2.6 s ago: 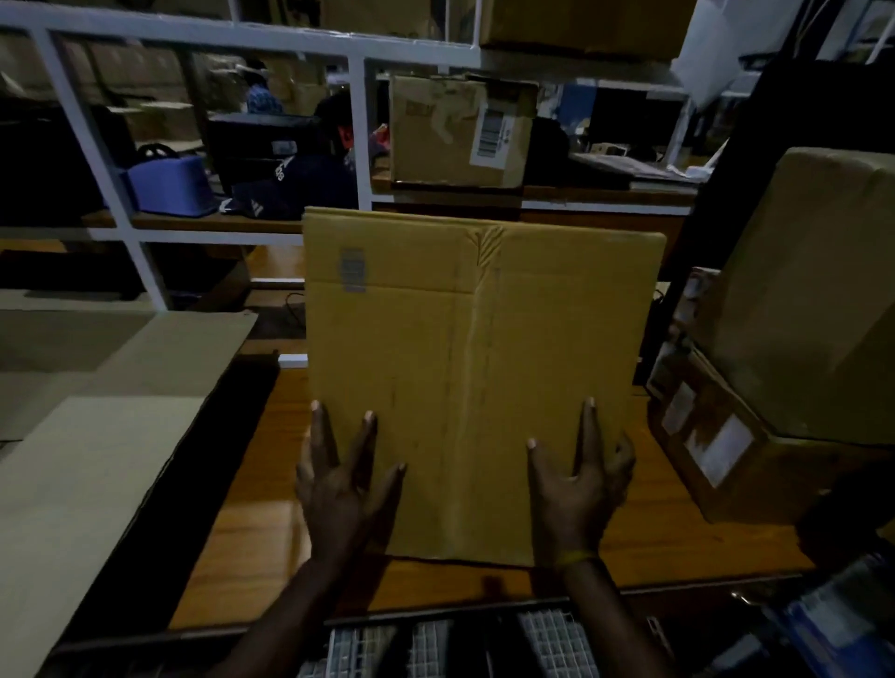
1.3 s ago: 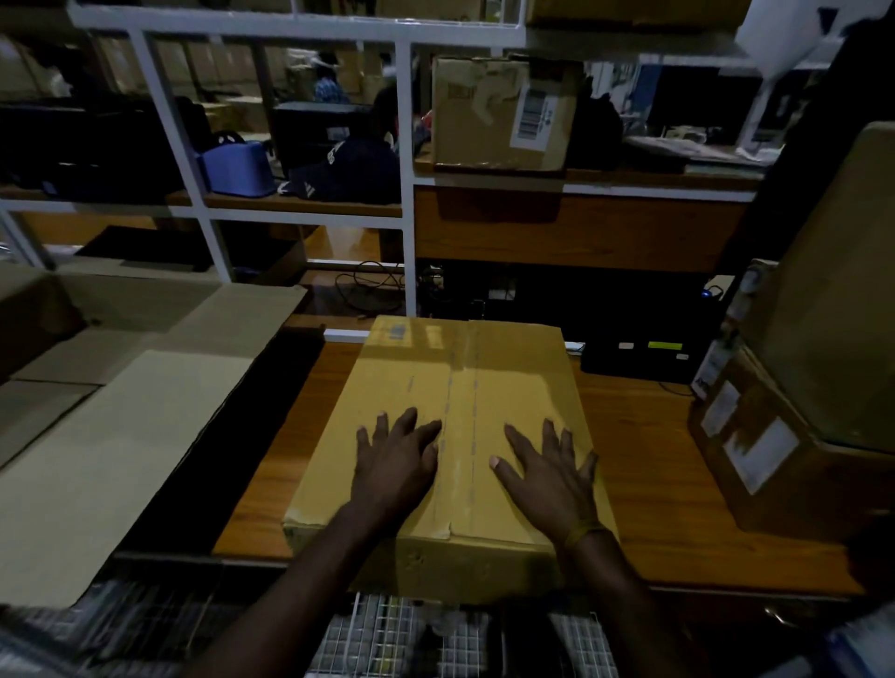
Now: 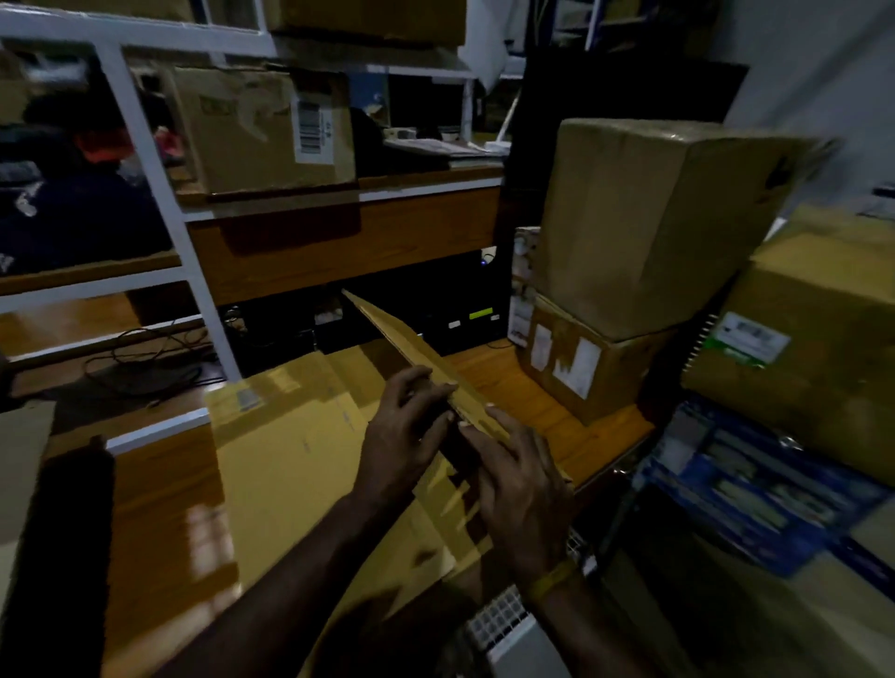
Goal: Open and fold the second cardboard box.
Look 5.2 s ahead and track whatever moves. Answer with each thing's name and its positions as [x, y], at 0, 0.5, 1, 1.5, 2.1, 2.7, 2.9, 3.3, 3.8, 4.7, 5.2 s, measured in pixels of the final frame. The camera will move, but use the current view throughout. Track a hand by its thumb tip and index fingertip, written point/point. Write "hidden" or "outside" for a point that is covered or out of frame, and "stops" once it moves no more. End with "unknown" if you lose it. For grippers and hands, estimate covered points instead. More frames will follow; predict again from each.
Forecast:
shallow yellow-brown cardboard box: [357, 482] [378, 442] [400, 447] [388, 471] [408, 476] [417, 484] [418, 496] [442, 535] [420, 523] [400, 500] [413, 506]
left hand: [447, 411]/[450, 386] [532, 400]/[533, 348] [523, 438]/[535, 408] [521, 441]/[523, 428] [497, 446]/[495, 414] [424, 518]/[397, 487] [422, 580]/[387, 536] [343, 605]/[327, 528] outside/[53, 660] outside/[173, 669] outside/[208, 660]
right hand: [483, 448]/[469, 415] [537, 448]/[557, 380] [549, 465]/[563, 432] [543, 452]/[544, 461] [520, 478]/[518, 462] [449, 535]/[436, 507] [435, 556]/[420, 511] [342, 624]/[333, 525] outside/[173, 617] outside/[182, 650] outside/[204, 658]

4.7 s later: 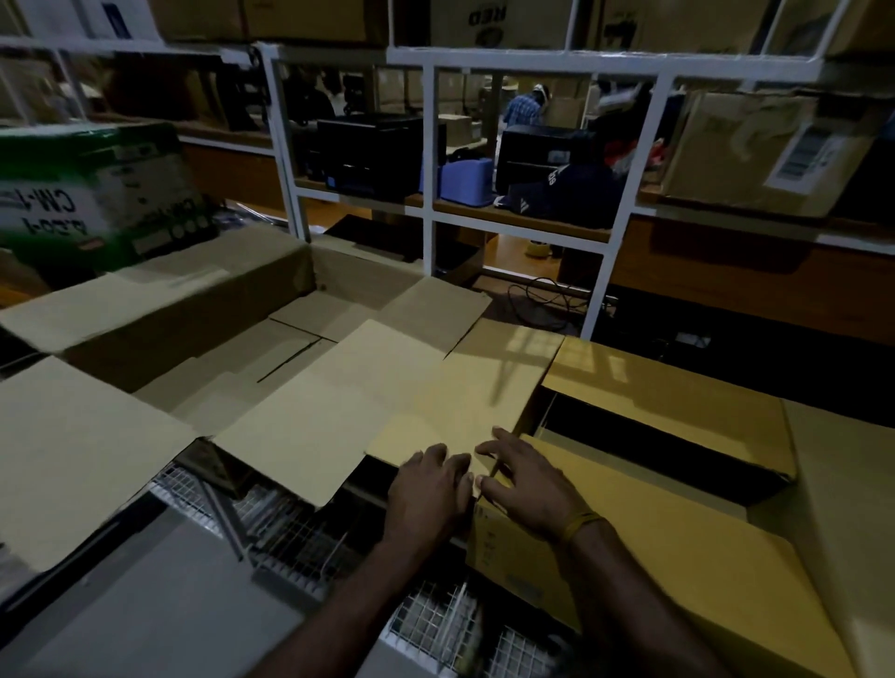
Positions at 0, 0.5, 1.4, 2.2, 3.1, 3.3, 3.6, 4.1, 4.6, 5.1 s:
shallow yellow-brown cardboard box: [650, 496] [657, 512] [661, 500] [662, 485] [621, 591] [618, 585] [627, 566] [644, 549] [654, 544] [663, 531]
left hand: [469, 471]/[466, 449] [473, 484]/[478, 464] [593, 523]/[596, 493] [625, 465]/[637, 415] outside outside outside/[577, 624] [571, 606]/[587, 562] [579, 578]/[595, 565] [604, 609]/[605, 566]
right hand: [475, 477]/[474, 445] [485, 482]/[479, 459] [616, 534]/[640, 493] [671, 478]/[700, 437] outside outside outside/[650, 649] [651, 663]/[659, 616] [654, 645]/[662, 627] [647, 566]/[652, 542]

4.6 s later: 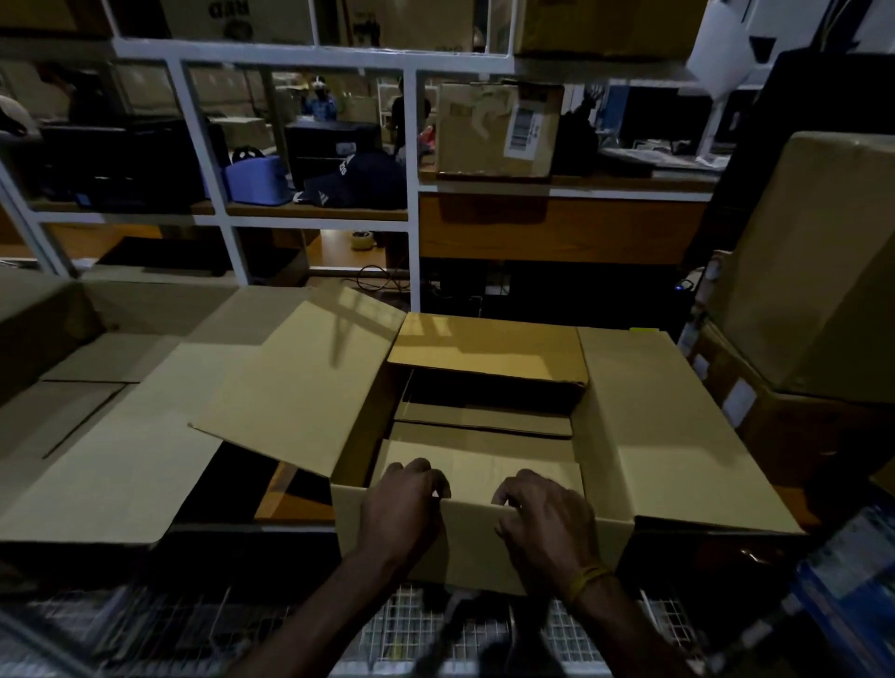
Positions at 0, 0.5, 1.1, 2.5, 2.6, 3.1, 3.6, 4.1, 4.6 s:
shallow yellow-brown cardboard box: [482, 447] [489, 436] [482, 415] [486, 382] [488, 385] [492, 389] [500, 419] [506, 431] [511, 448]
left hand: [435, 500]/[445, 484] [458, 514]/[455, 483] [479, 406]/[472, 356] [473, 312]/[476, 268] [461, 318]/[467, 277] [443, 324]/[449, 281] [438, 346]/[442, 318] [439, 344]/[442, 332] [429, 382]/[421, 347]
right hand: [498, 522]/[500, 506] [481, 467]/[485, 450] [492, 422]/[503, 366] [514, 319]/[517, 272] [528, 326]/[526, 280] [570, 339]/[543, 292] [564, 352]/[558, 333] [570, 355]/[563, 337] [583, 404]/[586, 363]

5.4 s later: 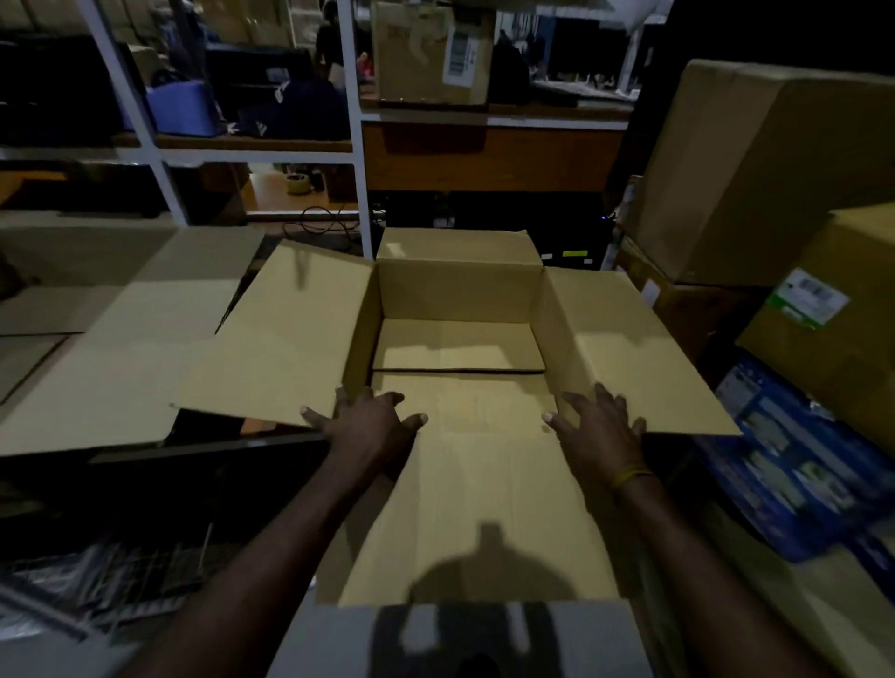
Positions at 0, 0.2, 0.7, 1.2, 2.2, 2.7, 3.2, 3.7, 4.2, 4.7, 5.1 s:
shallow yellow-brown cardboard box: [459, 384] [459, 388] [467, 394] [489, 373] [259, 312] outside outside outside outside outside outside
left hand: [429, 418]/[400, 398] [430, 459]/[402, 423] [419, 468]/[410, 415] [423, 458]/[415, 414] [116, 425]/[66, 350] outside outside outside outside outside outside
right hand: [545, 418]/[566, 397] [533, 468]/[562, 427] [529, 469]/[555, 434] [548, 445]/[569, 418] [390, 420]/[433, 371] outside outside outside outside outside outside

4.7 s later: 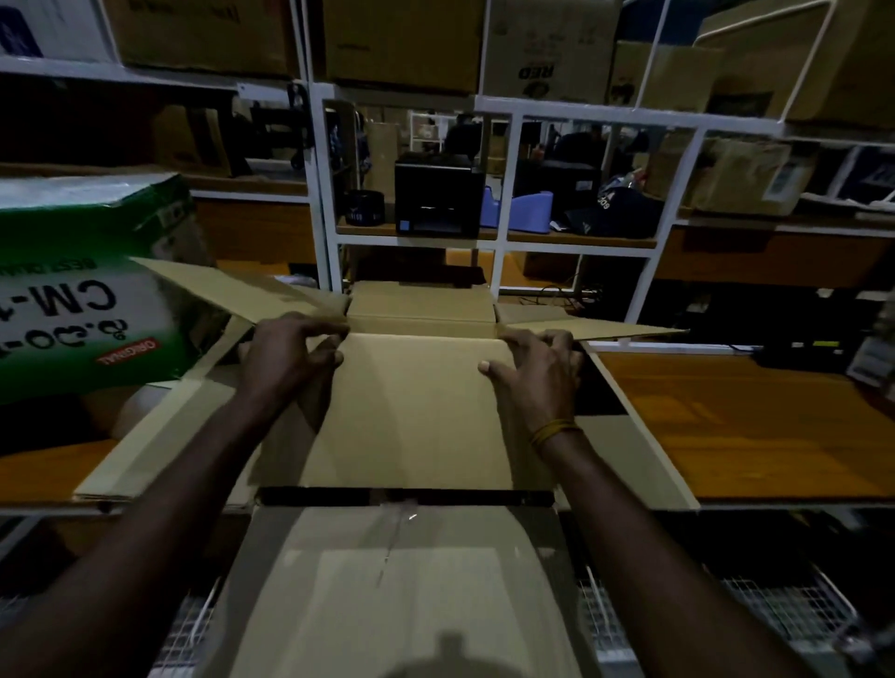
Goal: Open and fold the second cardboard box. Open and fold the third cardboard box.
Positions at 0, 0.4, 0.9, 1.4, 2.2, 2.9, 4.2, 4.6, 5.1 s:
shallow yellow-brown cardboard box: [417, 377] [418, 419] [413, 444] [550, 387] stops
left hand: [340, 351]/[345, 323] [346, 427]/[347, 410] [359, 497]/[361, 480] [591, 513]/[582, 465] outside outside outside outside outside
right hand: [483, 362]/[504, 335] [485, 436]/[505, 409] [485, 522]/[497, 478] [629, 526]/[642, 480] outside outside outside outside outside

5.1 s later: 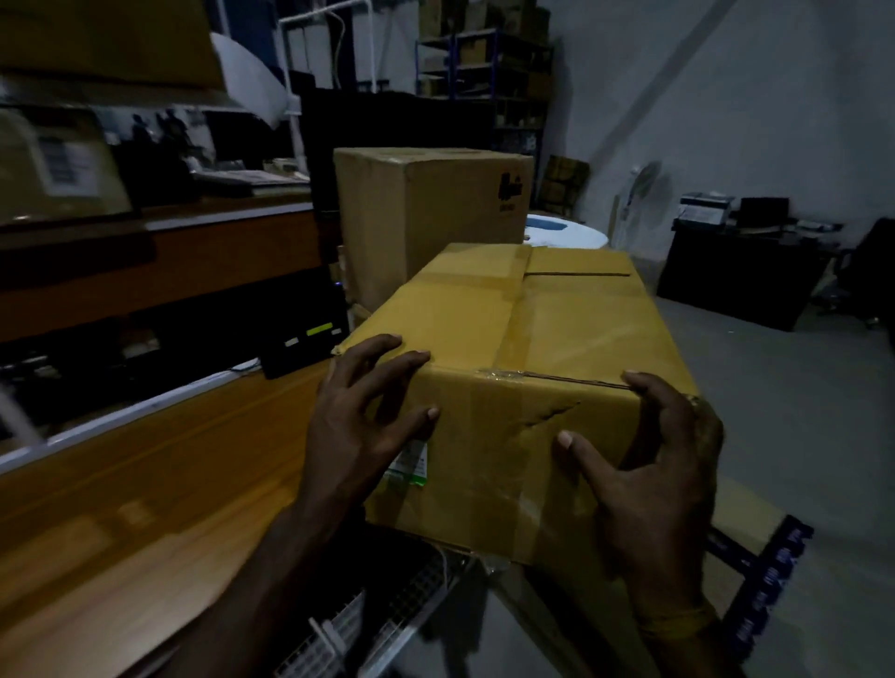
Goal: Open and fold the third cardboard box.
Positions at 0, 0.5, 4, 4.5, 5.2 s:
taped cardboard box with green and white label: [517, 391] [254, 544] [209, 480] [126, 405] [135, 370]
left hand: [426, 410]/[414, 356] [110, 654]/[96, 576] outside/[62, 668] [3, 654]/outside [37, 422]/outside
right hand: [552, 444]/[619, 376] [296, 619]/[327, 537] [327, 566]/[376, 474] [292, 494]/[338, 417] [218, 355]/[241, 314]

